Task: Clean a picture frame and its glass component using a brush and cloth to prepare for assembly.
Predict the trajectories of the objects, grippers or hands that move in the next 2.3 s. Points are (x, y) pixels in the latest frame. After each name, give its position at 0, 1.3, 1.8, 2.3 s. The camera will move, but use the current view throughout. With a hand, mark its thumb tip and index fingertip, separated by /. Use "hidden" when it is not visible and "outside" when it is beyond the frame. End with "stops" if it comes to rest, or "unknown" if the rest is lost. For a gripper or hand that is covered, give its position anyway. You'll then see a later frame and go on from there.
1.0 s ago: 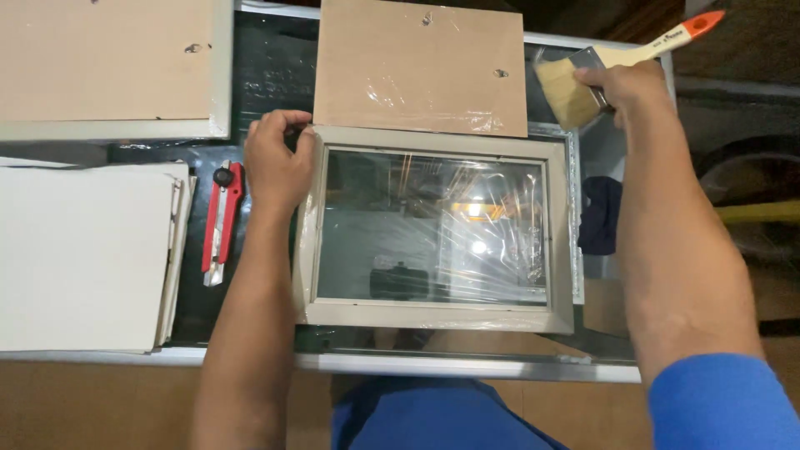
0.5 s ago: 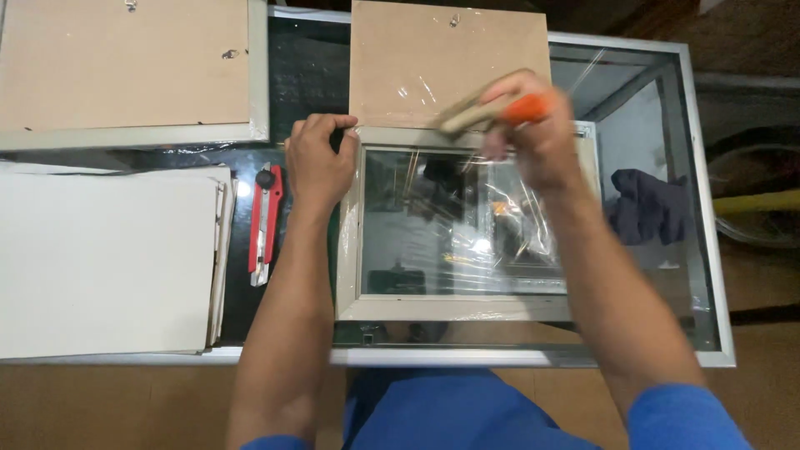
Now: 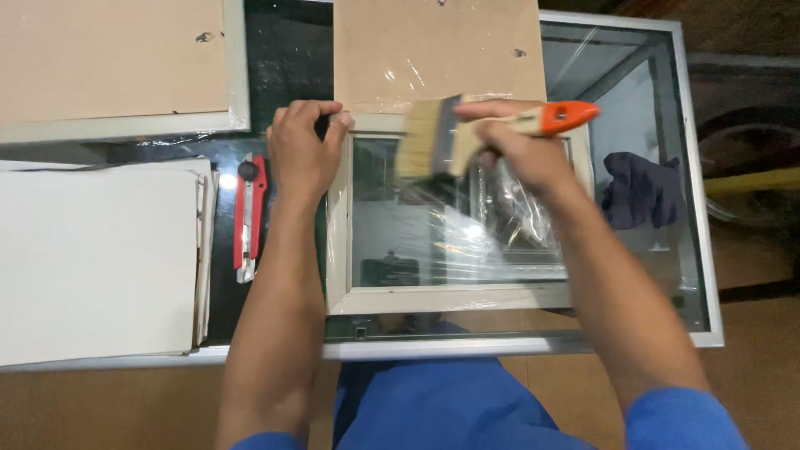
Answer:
paintbrush with orange-tipped wooden handle: (481, 129) (506, 241) (589, 239) (510, 187)
right hand: (481, 131)/(463, 112) (512, 256)/(476, 208) (614, 253)/(592, 239) (527, 186)/(530, 188)

